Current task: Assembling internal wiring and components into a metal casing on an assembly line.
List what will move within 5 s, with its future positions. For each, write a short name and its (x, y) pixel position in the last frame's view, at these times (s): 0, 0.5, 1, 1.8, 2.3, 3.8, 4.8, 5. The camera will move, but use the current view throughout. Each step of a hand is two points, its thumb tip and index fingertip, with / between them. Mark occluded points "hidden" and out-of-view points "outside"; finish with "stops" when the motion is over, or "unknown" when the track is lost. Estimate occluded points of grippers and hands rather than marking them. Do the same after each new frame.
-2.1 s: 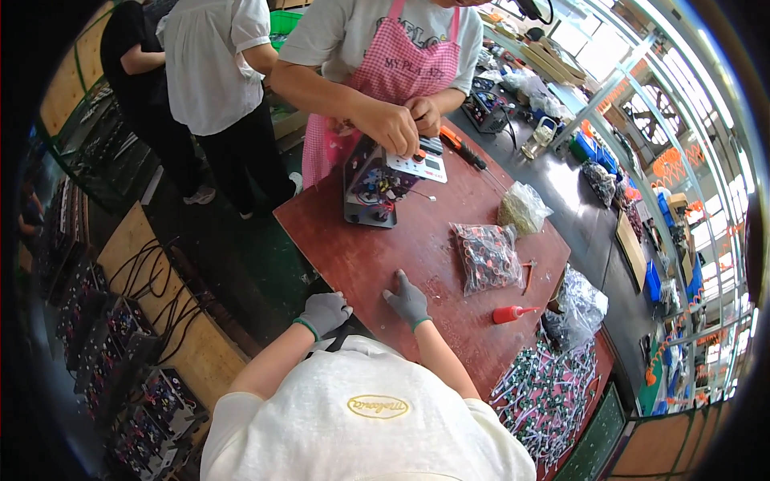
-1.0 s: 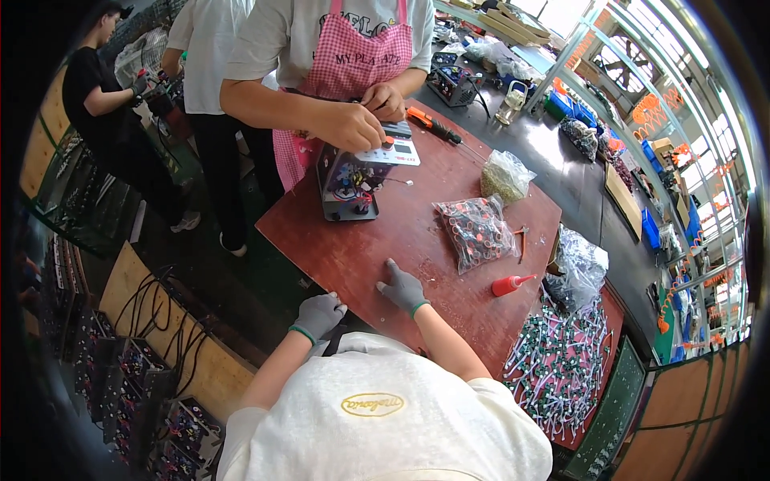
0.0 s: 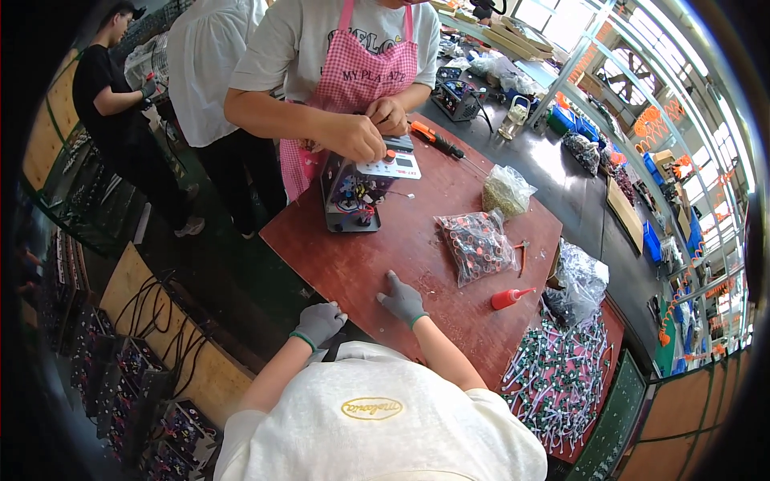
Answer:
left hand: (344, 315)/(336, 315) (344, 314)/(337, 314) (344, 314)/(336, 314) (344, 314)/(336, 314) (344, 315)/(336, 316) (340, 316)/(333, 314) (313, 261)/(298, 268) (321, 258)/(305, 267)

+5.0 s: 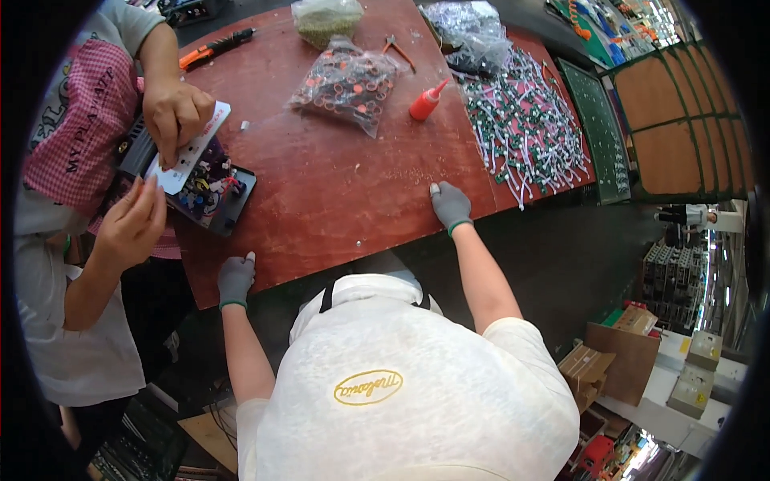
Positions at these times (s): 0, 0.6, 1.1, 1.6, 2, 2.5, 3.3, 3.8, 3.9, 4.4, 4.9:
open metal casing with circuit board and orange knobs: (195, 171) (195, 171) (195, 171) (195, 171) (195, 171) (195, 171) (190, 160) (191, 159) (195, 160) (205, 159) (275, 185)
left hand: (249, 251)/(250, 272) (250, 250)/(247, 271) (249, 250)/(249, 269) (253, 251)/(251, 269) (255, 246)/(254, 264) (209, 236)/(205, 237) (187, 208)/(175, 198) (190, 207)/(180, 203) (190, 210)/(179, 203) (185, 208)/(177, 201) (229, 193)/(233, 193)
right hand: (433, 182)/(440, 191) (436, 182)/(443, 190) (433, 179)/(441, 186) (434, 181)/(440, 194) (434, 180)/(441, 194) (434, 182)/(441, 197) (423, 177)/(433, 185) (260, 153)/(257, 143) (244, 149)/(239, 142) (245, 161)/(238, 160) (314, 176)/(312, 183)

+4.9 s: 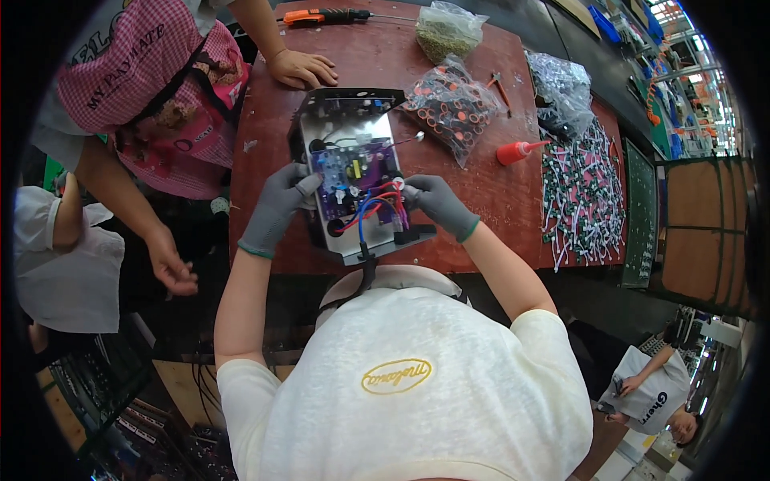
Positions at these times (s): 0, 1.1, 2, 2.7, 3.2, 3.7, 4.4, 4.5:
open metal casing with circuit board and orange knobs: (357, 180) (399, 203) (398, 199) (400, 203) (402, 200) stops
left hand: (315, 173)/(316, 174) (359, 200)/(362, 203) (354, 197)/(355, 194) (407, 116)/(395, 123) (397, 109)/(396, 101) (374, 170)/(377, 158) (370, 199)/(375, 188) (371, 201)/(376, 190)
right hand: (400, 187)/(393, 192) (432, 134)/(430, 149) (420, 139)/(426, 148) (421, 139)/(428, 148) (443, 135)/(447, 146) (415, 175)/(420, 166) (388, 165)/(379, 152) (384, 165)/(375, 158)

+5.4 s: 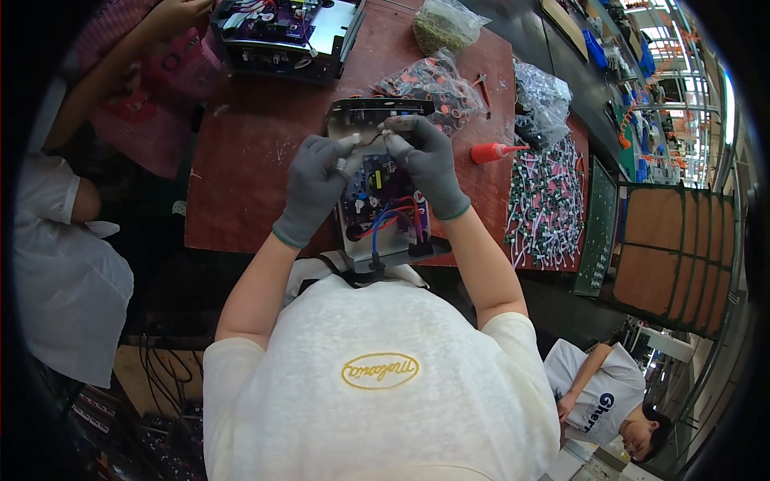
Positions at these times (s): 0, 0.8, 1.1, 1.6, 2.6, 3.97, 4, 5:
left hand: (354, 160)/(352, 147) (364, 159)/(356, 150) (357, 160)/(354, 147) (357, 138)/(361, 131) (367, 120)/(368, 97) (372, 124)/(374, 96) (373, 125)/(375, 96) (383, 126)/(378, 92)
right hand: (389, 137)/(387, 122) (369, 156)/(368, 138) (370, 147)/(368, 140) (363, 155)/(367, 147) (392, 139)/(400, 142) (394, 136)/(401, 136) (395, 136)/(401, 136) (398, 129)/(418, 94)

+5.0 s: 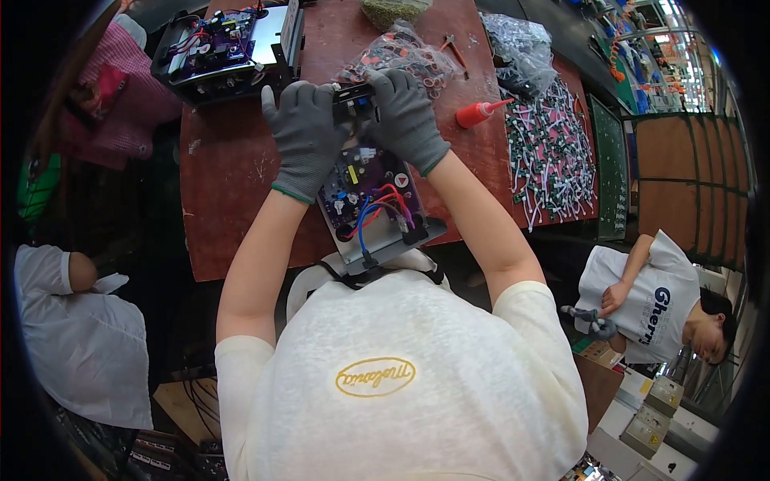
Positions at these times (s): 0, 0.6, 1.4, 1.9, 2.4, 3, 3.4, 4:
left hand: (347, 118)/(329, 86) (337, 115)/(320, 83) (332, 154)/(326, 140) (324, 143)/(321, 136) (305, 121)/(291, 101) (311, 125)/(302, 97) (294, 137)/(294, 133) (267, 135)/(288, 122)
right hand: (364, 117)/(372, 76) (375, 105)/(376, 70) (356, 118)/(350, 113) (354, 115)/(356, 118) (352, 115)/(363, 120) (354, 110)/(365, 115) (314, 156)/(314, 140) (312, 145)/(315, 130)

